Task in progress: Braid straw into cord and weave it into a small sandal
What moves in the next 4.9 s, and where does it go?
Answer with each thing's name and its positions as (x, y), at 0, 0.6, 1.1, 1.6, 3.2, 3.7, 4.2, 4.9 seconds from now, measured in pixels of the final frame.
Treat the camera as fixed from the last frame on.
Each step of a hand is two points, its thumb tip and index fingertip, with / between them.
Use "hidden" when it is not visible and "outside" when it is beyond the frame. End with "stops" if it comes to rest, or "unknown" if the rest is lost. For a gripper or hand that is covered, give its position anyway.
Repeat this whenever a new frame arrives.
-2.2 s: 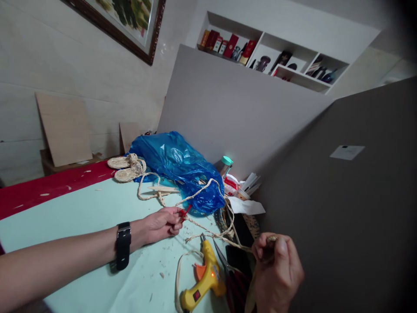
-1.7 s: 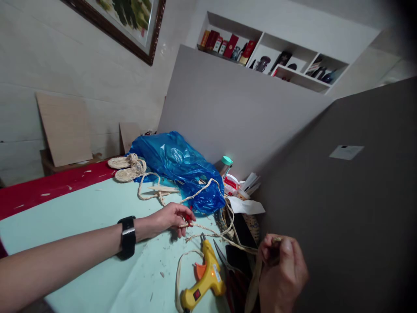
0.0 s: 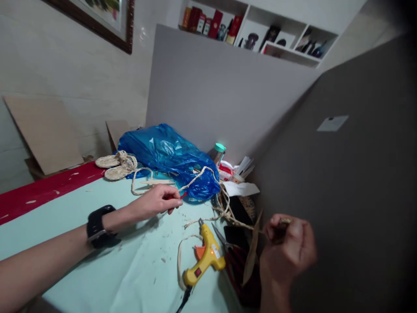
braided straw cord: (244, 225) (257, 228) (254, 227) (228, 214) (155, 205) (160, 195) (171, 206) (186, 200)
left hand: (184, 199)/(176, 207) (161, 204)/(175, 198) (165, 265)/(183, 239) (122, 254)/(133, 260) (148, 165)/(154, 167) (142, 166)/(143, 171) (149, 213)/(160, 208) (168, 208)/(167, 215)
right hand: (294, 217)/(279, 223) (303, 219)/(282, 225) (308, 219)/(287, 224) (325, 203)/(301, 219) (190, 217)/(189, 242) (201, 209)/(201, 225) (202, 193)/(198, 208) (235, 213)/(237, 203)

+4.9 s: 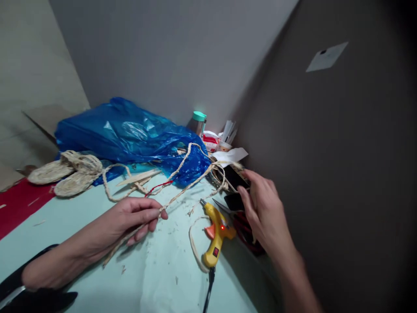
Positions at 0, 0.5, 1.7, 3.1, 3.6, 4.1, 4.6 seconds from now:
braided straw cord: (182, 192) (159, 183) (140, 178) (158, 192) (161, 195) (157, 204) (145, 203)
red-handled scissors: (238, 221) (236, 218) (255, 163) (189, 216) (190, 219) (192, 223) (193, 219)
left hand: (165, 210)/(166, 217) (156, 199)/(162, 203) (132, 189)/(140, 194) (151, 218)/(153, 234) (153, 218)/(156, 231) (150, 216)/(162, 202) (147, 216)/(157, 186)
right hand: (240, 189)/(237, 178) (247, 230)/(241, 219) (245, 173)/(253, 160) (198, 216)/(185, 197) (198, 216)/(188, 202) (200, 220)/(187, 207) (200, 220)/(189, 201)

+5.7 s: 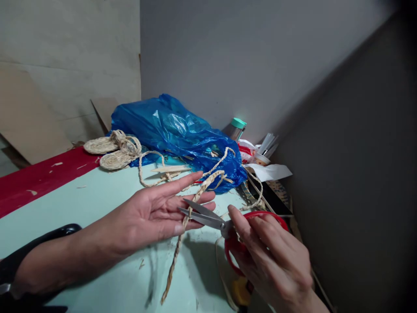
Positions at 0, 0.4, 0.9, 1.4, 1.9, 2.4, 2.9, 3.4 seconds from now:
braided straw cord: (195, 199) (195, 201) (206, 211) (227, 255) (207, 234) (199, 221) (183, 197) (187, 204)
red-handled scissors: (233, 232) (234, 233) (258, 221) (264, 224) (262, 223) (263, 218) (230, 223) (228, 229)
left hand: (196, 222)/(204, 172) (199, 224)/(205, 175) (195, 217)/(200, 220) (216, 274)/(223, 283) (199, 248)/(190, 255) (206, 230)/(191, 234) (184, 202)/(188, 192) (188, 212)/(196, 201)
right hand: (238, 231)/(231, 211) (241, 231)/(229, 210) (244, 206)/(238, 194) (240, 215)/(253, 193) (242, 210)/(258, 190) (245, 209)/(253, 198) (231, 236)/(227, 211) (230, 232)/(223, 209)

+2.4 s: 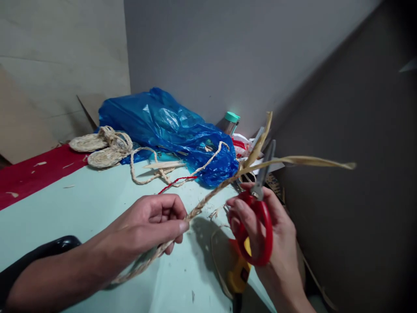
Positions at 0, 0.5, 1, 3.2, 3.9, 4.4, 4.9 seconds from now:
braided straw cord: (192, 215) (175, 192) (179, 199) (193, 266) (120, 247) (130, 253) (136, 271)
red-handled scissors: (255, 209) (223, 216) (222, 222) (245, 215) (249, 235) (222, 246) (213, 252)
left hand: (199, 224)/(184, 229) (176, 197)/(181, 187) (180, 206)/(189, 195) (163, 270)/(166, 276) (172, 193)/(171, 196) (178, 201)/(173, 205) (187, 227)/(183, 229)
right hand: (237, 201)/(245, 190) (224, 228)/(220, 204) (224, 224)/(216, 202) (220, 211)/(227, 200) (226, 226)/(230, 220) (196, 255)/(213, 244) (193, 261)/(214, 258)

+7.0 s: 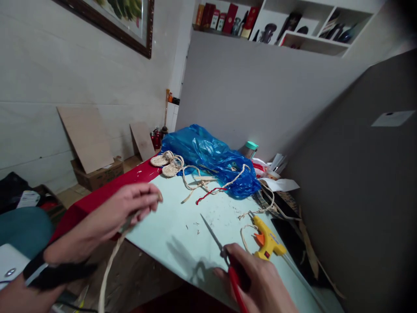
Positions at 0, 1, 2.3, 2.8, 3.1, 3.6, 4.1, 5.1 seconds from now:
braided straw cord: (116, 249) (245, 178) (242, 181) (236, 193) (243, 199) (264, 189) (258, 191) (238, 204)
red-handled scissors: (229, 263) (289, 193) (242, 205) (219, 223) (226, 227) stops
left hand: (164, 201)/(161, 203) (273, 166)/(271, 171) (263, 166)/(261, 165) (260, 173)/(261, 173) (265, 182)/(265, 186) (267, 192)/(264, 193) (260, 195)/(256, 194) (269, 194)/(271, 201)
right hand: (219, 271)/(227, 280) (272, 186)/(272, 183) (247, 210)/(241, 203) (227, 224)/(226, 225) (271, 187)/(269, 185) (269, 190)/(267, 191) (260, 191)/(258, 193) (276, 187)/(269, 190)

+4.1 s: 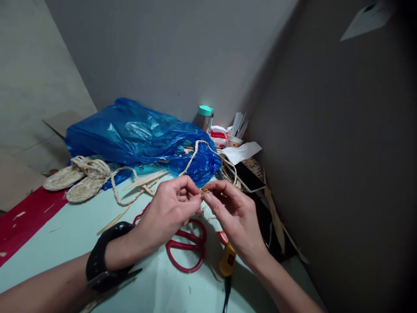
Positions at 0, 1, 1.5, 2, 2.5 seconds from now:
braided straw cord: (202, 193) (148, 260) (150, 264) (136, 246) (98, 280)
yellow hot glue gun: (228, 252) (228, 252) (228, 252) (228, 252) (232, 239)
left hand: (206, 199)/(199, 200) (214, 199)/(217, 213) (211, 194)/(209, 207) (186, 175)/(180, 187) (152, 191)/(148, 201)
right hand: (204, 194)/(203, 195) (222, 184)/(215, 189) (214, 190)/(214, 190) (242, 212)/(244, 218) (229, 243)/(237, 253)

